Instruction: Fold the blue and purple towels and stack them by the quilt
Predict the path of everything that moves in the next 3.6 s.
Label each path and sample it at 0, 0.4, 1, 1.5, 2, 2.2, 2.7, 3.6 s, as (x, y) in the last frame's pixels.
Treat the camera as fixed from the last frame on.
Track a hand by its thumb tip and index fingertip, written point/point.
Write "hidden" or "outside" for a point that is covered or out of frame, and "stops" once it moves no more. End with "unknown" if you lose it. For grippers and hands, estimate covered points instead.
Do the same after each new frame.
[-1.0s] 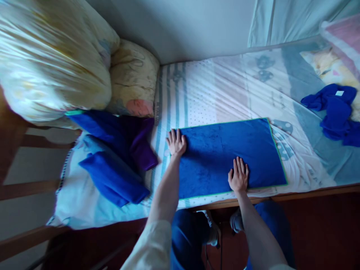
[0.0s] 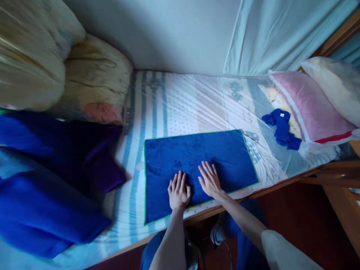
left hand: (188, 184)/(186, 172) (188, 184)/(186, 172) (188, 185)/(186, 172) (188, 185)/(186, 173) (188, 185)/(186, 173) (188, 185)/(186, 173) (188, 186)/(186, 173) (206, 150)/(206, 146)
right hand: (205, 176)/(203, 165) (238, 148)/(239, 141) (227, 141)/(229, 133) (234, 135)/(239, 130) (213, 198)/(210, 205) (212, 197)/(211, 205) (209, 190)/(215, 200) (209, 189)/(212, 195)

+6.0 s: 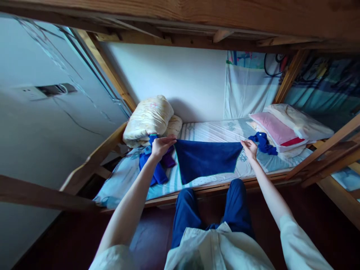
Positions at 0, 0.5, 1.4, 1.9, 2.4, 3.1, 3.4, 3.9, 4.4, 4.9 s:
blue towel with green trim: (208, 159) (201, 151) (208, 168) (205, 146) (207, 166) (208, 167) (208, 166) (206, 167) stops
left hand: (177, 140)/(175, 139) (165, 143)/(163, 140) (179, 152)/(177, 153) (181, 153)/(181, 153) (188, 181)/(188, 180) (186, 183)/(188, 183) (187, 183)/(188, 182) (220, 179)/(223, 178) (230, 177)/(232, 176) (230, 174)/(232, 176)
right hand: (240, 140)/(243, 141) (234, 136)/(236, 134) (230, 147)/(232, 146) (229, 149)/(228, 148) (227, 174)/(226, 174) (230, 176)/(228, 176) (229, 173)/(227, 173) (223, 159)/(222, 158) unknown

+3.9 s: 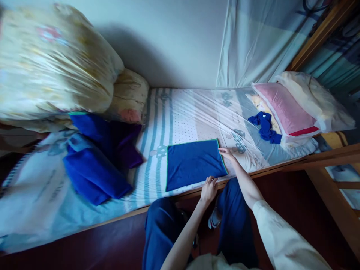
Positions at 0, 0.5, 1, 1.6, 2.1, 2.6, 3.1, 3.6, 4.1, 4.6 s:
left hand: (215, 182)/(217, 179) (226, 175)/(228, 173) (227, 172)/(228, 173) (178, 151)/(173, 144) (175, 174)/(168, 167) (166, 189)/(167, 189) (168, 187)/(167, 189) (164, 194)/(165, 190) (167, 187)/(168, 184) (166, 185)/(165, 184)

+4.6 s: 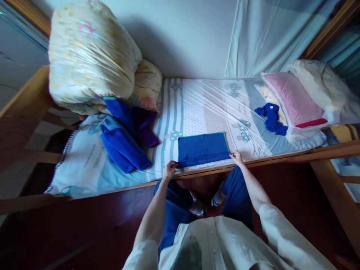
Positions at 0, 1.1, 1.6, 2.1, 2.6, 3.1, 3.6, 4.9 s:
blue towel with green trim: (203, 149) (202, 151) (202, 151) (203, 150) (203, 149) (203, 156) stops
left hand: (178, 164)/(177, 163) (176, 164)/(176, 165) (177, 164)/(177, 165) (183, 166)/(183, 159) (184, 166)/(186, 159) (179, 176)/(184, 169) (178, 169)/(179, 167) (177, 168)/(176, 168)
right hand: (229, 154)/(230, 154) (228, 153)/(228, 154) (227, 153)/(228, 153) (226, 156)/(224, 152) (226, 157)/(221, 153) (230, 163)/(224, 160) (227, 158)/(225, 157) (227, 158)/(228, 157)

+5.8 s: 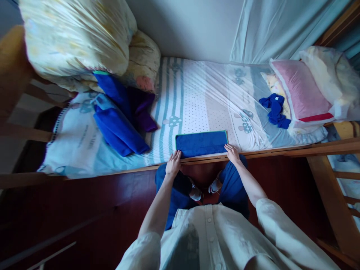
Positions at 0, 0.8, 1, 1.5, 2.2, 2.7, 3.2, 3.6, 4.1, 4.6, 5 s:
left hand: (178, 161)/(182, 151) (175, 160)/(178, 154) (175, 157)/(176, 154) (174, 155)/(173, 153) (179, 159)/(181, 151) (175, 159)/(179, 153) (176, 157)/(176, 153) (174, 153)/(173, 153) (173, 152)/(173, 152) (184, 155)/(185, 156) (179, 144)/(181, 145)
right hand: (227, 151)/(222, 146) (230, 150)/(227, 146) (229, 147)/(228, 145) (228, 146)/(228, 145) (225, 150)/(223, 144) (230, 150)/(225, 146) (228, 148)/(227, 145) (227, 145)/(228, 143) (226, 143)/(227, 144) (226, 153)/(224, 147) (217, 154)/(217, 146)

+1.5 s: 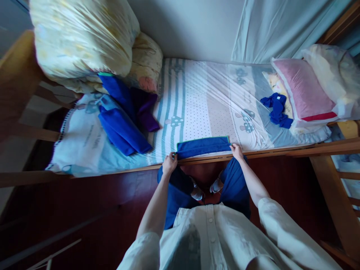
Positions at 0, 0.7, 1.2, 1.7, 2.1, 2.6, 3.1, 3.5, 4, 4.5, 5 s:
blue towel with green trim: (204, 147) (203, 147) (203, 148) (204, 147) (203, 148) (203, 148) (204, 146) (204, 144) (203, 130) (173, 120) (145, 111)
left hand: (176, 154)/(175, 153) (181, 159)/(183, 150) (177, 159)/(181, 152) (178, 157)/(178, 153) (175, 152)/(175, 152) (175, 151)/(175, 151) (186, 155)/(186, 155) (180, 143)/(183, 145) (188, 128)/(186, 120) (165, 131)/(154, 119) (153, 128)/(147, 124)
right hand: (230, 146)/(230, 145) (227, 150)/(224, 144) (231, 149)/(226, 146) (229, 148)/(228, 145) (228, 145)/(229, 143) (228, 143)/(228, 143) (228, 153)/(225, 147) (218, 154)/(218, 146) (198, 137)/(201, 120) (141, 115)/(154, 118) (86, 107)/(103, 104)

